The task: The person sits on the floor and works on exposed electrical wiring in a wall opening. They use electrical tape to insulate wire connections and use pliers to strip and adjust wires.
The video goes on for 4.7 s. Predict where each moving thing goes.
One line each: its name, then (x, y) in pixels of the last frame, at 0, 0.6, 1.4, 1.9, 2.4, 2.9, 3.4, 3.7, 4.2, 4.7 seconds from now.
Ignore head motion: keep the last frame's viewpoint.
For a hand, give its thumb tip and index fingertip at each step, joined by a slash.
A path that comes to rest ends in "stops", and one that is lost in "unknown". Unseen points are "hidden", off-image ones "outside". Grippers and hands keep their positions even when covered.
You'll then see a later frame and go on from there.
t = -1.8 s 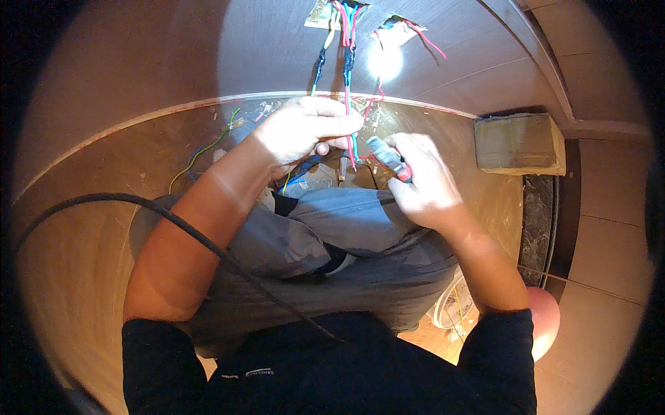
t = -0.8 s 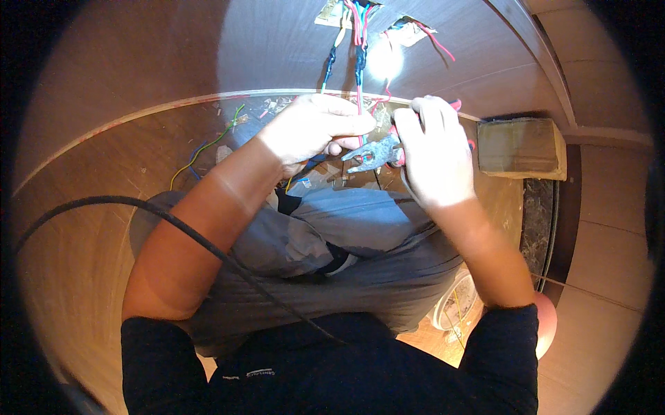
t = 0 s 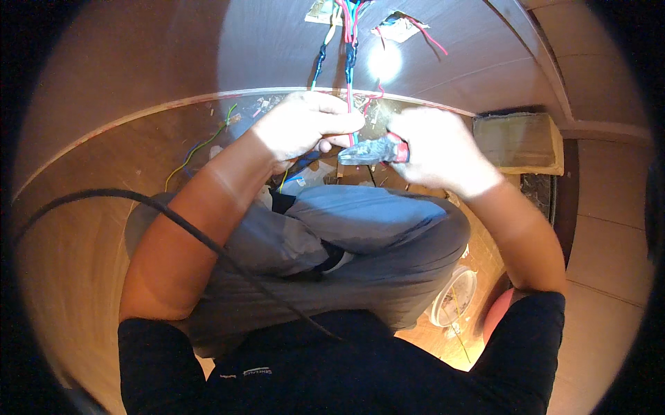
red-handled pliers: (389, 150) (399, 170) (379, 155) (372, 176) (374, 185) (364, 179) (341, 190) (330, 181) stops
taped green-yellow wire: (315, 80) (315, 80) (320, 86) (338, 87) (339, 91) (337, 90) (331, 90) (326, 92) stops
left hand: (365, 117)/(351, 134) (354, 117)/(354, 127) (315, 100)/(321, 112) (338, 107)/(340, 113) (338, 125)/(346, 116) (335, 126)/(341, 121) (325, 125)/(333, 121) (319, 121)/(322, 116) stops
right hand: (390, 149)/(400, 143) (392, 189)/(392, 179) (370, 171)/(370, 162) (372, 191)/(359, 186) (392, 210)/(380, 209) (381, 206)/(375, 205) (354, 202)/(345, 194) (339, 193)/(325, 191) (342, 188)/(344, 186) (343, 186)/(347, 182)

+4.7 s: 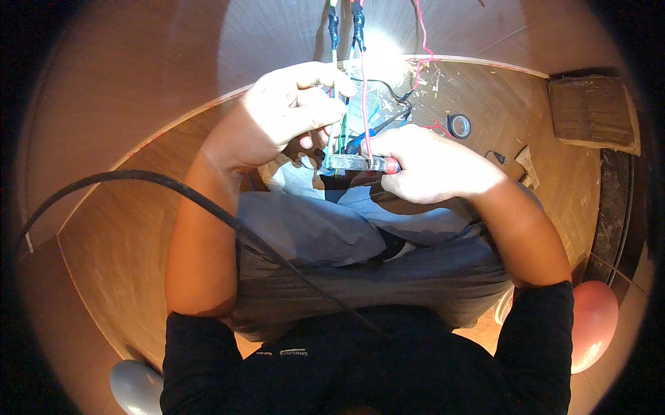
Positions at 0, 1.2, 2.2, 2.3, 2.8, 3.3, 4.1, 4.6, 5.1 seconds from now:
red-handled pliers: (375, 164) (378, 259) (395, 190) (394, 189) (411, 192) (425, 172) (423, 128) (429, 147) (433, 134)
taped green-yellow wire: (335, 71) (330, 61) (333, 63) (337, 61) (335, 57) (327, 53) (341, 68) (354, 66) (336, 44)
left hand: (340, 107)/(350, 94) (340, 84)/(351, 86) (357, 148)/(348, 163) (356, 149)/(351, 157) (367, 133)/(367, 123) (368, 129)/(372, 80) (362, 96)/(347, 20) (375, 100)/(363, 24) (373, 116)/(378, 111)
right hand: (391, 174)/(396, 169) (386, 259)/(380, 240) (379, 219)/(376, 208) (377, 219)/(372, 210) (400, 226)/(377, 211) (416, 201)/(397, 187) (431, 133)/(411, 87) (416, 166)/(422, 140) (422, 146)/(416, 113)

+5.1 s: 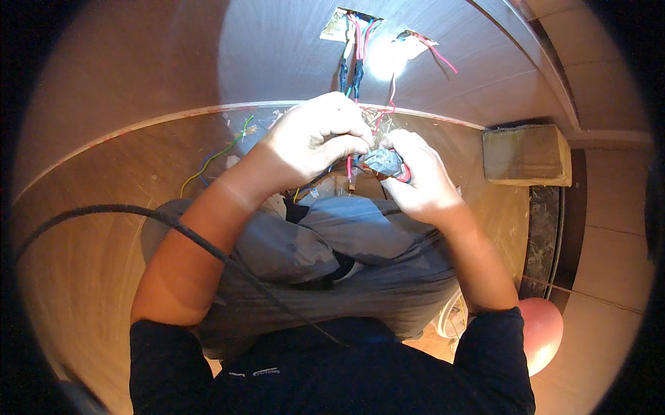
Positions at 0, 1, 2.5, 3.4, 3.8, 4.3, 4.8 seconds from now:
red-handled pliers: (395, 167) (410, 171) (401, 184) (384, 187) (422, 163) (421, 163) hidden
taped red and blue wire pair: (356, 91) (356, 91) (356, 91) (356, 91) (356, 91) (340, 82) (342, 71)
taped green-yellow wire: (344, 88) (321, 95) (332, 93) (324, 97) (314, 97) (315, 76) (316, 66)
left hand: (359, 147)/(362, 144) (327, 135)/(317, 133) (327, 142)/(320, 150) (322, 150)/(316, 159) (318, 115)/(315, 116) (323, 102)/(306, 102) (285, 129)/(283, 92)
right hand: (385, 175)/(385, 150) (404, 184)/(411, 179) (377, 180)/(364, 168) (369, 194)/(365, 193) (414, 171)/(414, 171) (409, 161)/(413, 161) (332, 63)/(332, 26)

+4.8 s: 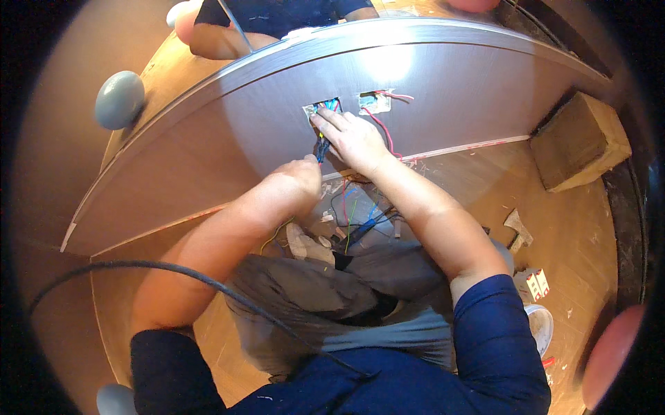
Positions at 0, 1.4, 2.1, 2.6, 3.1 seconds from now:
taped red and blue wire pair: (323, 149) (325, 141) (317, 125) (312, 128) (313, 113)
taped green-yellow wire: (319, 148) (320, 134) (313, 119) (304, 125) hidden
left hand: (310, 198)/(305, 172) (310, 152)/(303, 141) (312, 133)/(302, 124) (301, 129)/(296, 134) (311, 140)/(301, 123)
right hand: (332, 141)/(316, 116) (334, 141)/(333, 118) (327, 129)/(337, 122) (320, 122)/(328, 118) (323, 110)/(325, 98)

